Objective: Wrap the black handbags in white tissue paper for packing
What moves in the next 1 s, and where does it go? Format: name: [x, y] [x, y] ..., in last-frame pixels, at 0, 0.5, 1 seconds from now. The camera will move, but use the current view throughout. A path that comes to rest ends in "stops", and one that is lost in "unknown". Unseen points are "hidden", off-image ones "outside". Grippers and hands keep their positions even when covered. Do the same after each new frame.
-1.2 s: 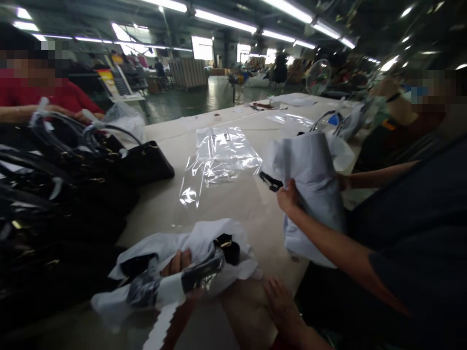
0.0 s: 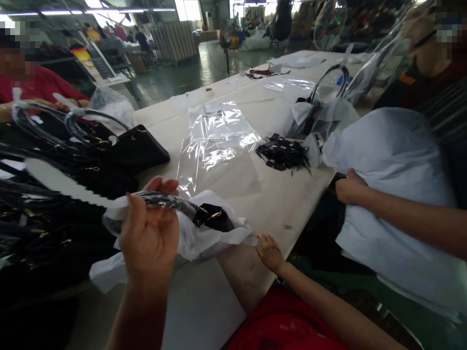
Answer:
black handbag in white wrapping: [186, 231] [171, 215] [173, 216]

